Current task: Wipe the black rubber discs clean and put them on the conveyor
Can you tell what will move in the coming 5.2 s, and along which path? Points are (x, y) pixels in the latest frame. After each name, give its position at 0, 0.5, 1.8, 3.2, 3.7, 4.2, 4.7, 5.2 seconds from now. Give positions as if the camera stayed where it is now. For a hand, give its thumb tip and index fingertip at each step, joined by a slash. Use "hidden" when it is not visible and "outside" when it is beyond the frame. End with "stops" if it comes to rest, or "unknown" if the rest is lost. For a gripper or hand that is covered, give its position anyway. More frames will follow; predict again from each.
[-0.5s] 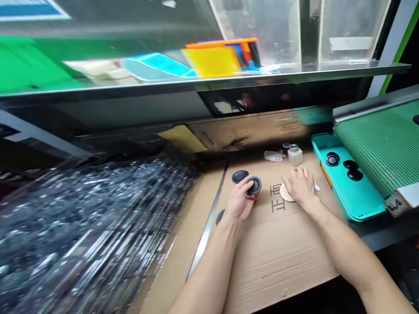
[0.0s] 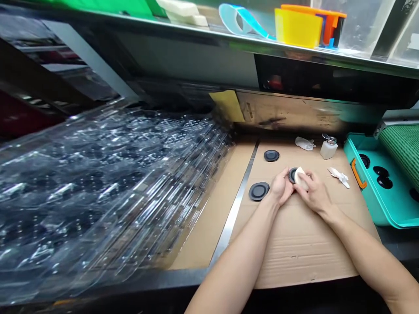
cream half-round sponge: (301, 178) (302, 164) (298, 180) (305, 168) (305, 168) (305, 169) (306, 177) (312, 179)
small white cloth: (339, 177) (339, 177) (339, 177) (339, 177) (339, 177) (339, 177) (339, 177) (322, 165)
right hand: (299, 181)/(299, 170) (297, 177)/(297, 166) (300, 176)/(299, 175) (303, 172)/(306, 170) (302, 173)/(306, 171) (301, 175)/(305, 173) (313, 172)/(313, 172) (324, 168)/(321, 170)

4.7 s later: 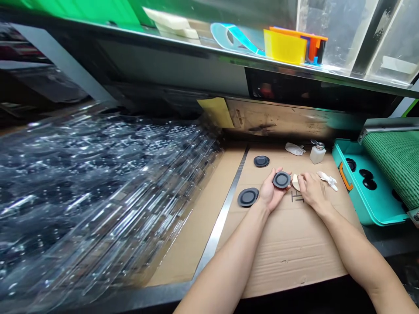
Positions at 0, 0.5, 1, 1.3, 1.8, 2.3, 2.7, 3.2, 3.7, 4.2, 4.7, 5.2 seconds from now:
black rubber disc: (282, 180) (283, 182) (288, 188) (291, 190) (293, 194) (291, 191) (293, 193) (294, 194) (294, 193) (290, 191) (284, 183) (289, 188)
small white cloth: (329, 181) (311, 170) (295, 178) (296, 178) (297, 180) (295, 179) (295, 179) (296, 180) (296, 178) (298, 180) (304, 173) (297, 179)
left hand: (276, 169)/(284, 168) (279, 173)/(291, 175) (283, 172)/(297, 183) (288, 173)/(297, 192) (292, 175)/(298, 193) (288, 173)/(297, 192) (291, 175)/(297, 196) (292, 177)/(297, 197) (292, 177)/(296, 196) (286, 174)/(296, 189) (279, 172)/(293, 177) (287, 172)/(293, 184)
right hand: (302, 176)/(303, 176) (313, 172)/(311, 174) (293, 183)/(291, 182) (296, 184)/(296, 187) (301, 185)/(301, 189) (296, 185)/(296, 187) (296, 185)/(297, 189) (297, 187)/(298, 191) (297, 186)/(297, 190) (298, 183)/(297, 186) (305, 173)/(303, 175) (292, 184)/(289, 187)

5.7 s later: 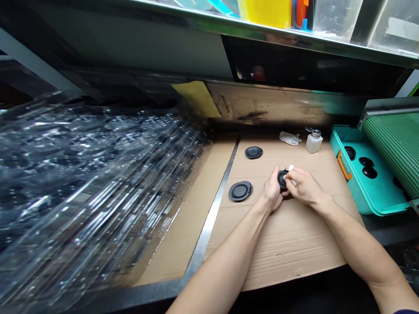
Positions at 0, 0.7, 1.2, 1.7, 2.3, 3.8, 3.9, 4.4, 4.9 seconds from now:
black rubber disc: (283, 179) (277, 173) (275, 169) (272, 173) (276, 173) (281, 174) (287, 170) (288, 177) (286, 189)
cream half-round sponge: (296, 175) (296, 175) (298, 164) (279, 171) (291, 175) (294, 169) (295, 170) (294, 166) (295, 171)
small white cloth: (291, 170) (315, 167) (330, 183) stops
left hand: (281, 163)/(284, 178) (269, 160)/(284, 165) (268, 165)/(277, 157) (273, 165)/(284, 163) (272, 164)/(280, 158) (278, 166)/(283, 160) (288, 171)/(283, 159) (298, 182)/(285, 156) (289, 178)/(284, 179)
right hand: (286, 180)/(284, 183) (310, 168)/(310, 172) (292, 174)/(292, 164) (279, 179)/(276, 171) (287, 182)/(287, 166) (296, 171)/(295, 165) stops

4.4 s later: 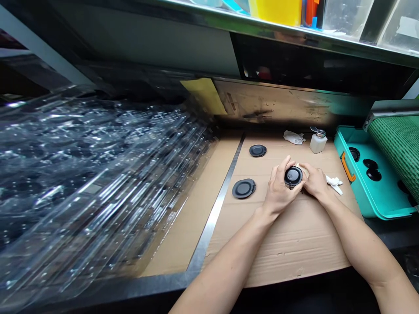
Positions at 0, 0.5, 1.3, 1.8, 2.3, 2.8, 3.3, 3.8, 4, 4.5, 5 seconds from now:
black rubber disc: (293, 176) (289, 188) (259, 150) (259, 152) (260, 152) (261, 154) (256, 153) stops
black rubber disc: hidden hidden outside outside outside outside outside (412, 128) (317, 152) (280, 170) (286, 169)
cream half-round sponge: (298, 166) (298, 170) (296, 172) (297, 172) (295, 172) (296, 171) (296, 171) (296, 171) (296, 171) (303, 162) (287, 172)
left hand: (302, 181)/(290, 156) (292, 177)/(287, 178) (262, 157)/(261, 140) (258, 159)/(263, 145) (262, 160)/(264, 151) (264, 161)/(265, 150) (408, 142)/(410, 135) (411, 131)/(410, 123) (323, 146)/(321, 146) (274, 159)/(285, 159) (282, 164)/(292, 160)

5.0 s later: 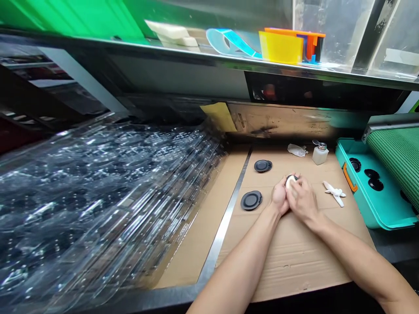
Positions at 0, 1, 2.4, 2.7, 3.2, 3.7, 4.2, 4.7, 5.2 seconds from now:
black rubber disc: (290, 180) (292, 182) (289, 180) (293, 180) (291, 181) (283, 177) (283, 177) (292, 187) (297, 191)
cream half-round sponge: (291, 182) (301, 184) (293, 176) (300, 172) (299, 174) (305, 180) stops
small white cloth: (335, 193) (335, 193) (335, 193) (335, 193) (335, 193) (335, 193) (327, 184) (303, 179) (304, 176)
left hand: (287, 174)/(296, 171) (287, 173)/(297, 171) (287, 174)/(295, 168) (287, 175)/(296, 170) (286, 175)/(296, 170) (275, 173)/(286, 168) (274, 172)/(288, 169) (287, 170)/(298, 179) (295, 174)/(302, 193)
right hand: (291, 183)/(292, 175) (298, 182)/(296, 179) (294, 178)/(298, 170) (299, 175)/(304, 168) (299, 177)/(302, 168) (304, 178)/(306, 174) (327, 184)/(330, 182) (306, 179)/(302, 183) (301, 187)/(301, 190)

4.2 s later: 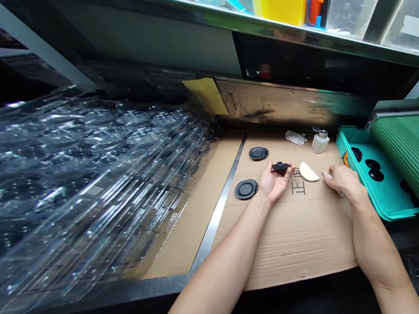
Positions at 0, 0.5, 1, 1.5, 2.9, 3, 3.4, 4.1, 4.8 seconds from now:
black rubber disc: (281, 167) (290, 177) (296, 182) (297, 183) (278, 168) (280, 168) (291, 176) (296, 181) (297, 182)
small white cloth: (327, 175) (303, 170) (304, 167) (304, 168) (308, 164) (309, 164) (303, 169) stops
left hand: (271, 161)/(287, 159) (286, 160)/(297, 170) (294, 164)/(301, 184) (296, 167)/(301, 187) (263, 156)/(281, 160) (266, 156)/(281, 159) (285, 160)/(296, 167) (292, 167)/(299, 184) (294, 169)/(300, 187)
right hand: (327, 175)/(330, 173) (305, 170)/(302, 174) (300, 178)/(300, 181) (300, 178)/(302, 181) (307, 166)/(304, 163) (307, 166)/(305, 159) (303, 169)/(301, 171) (300, 176)/(298, 178) (300, 177)/(300, 178)

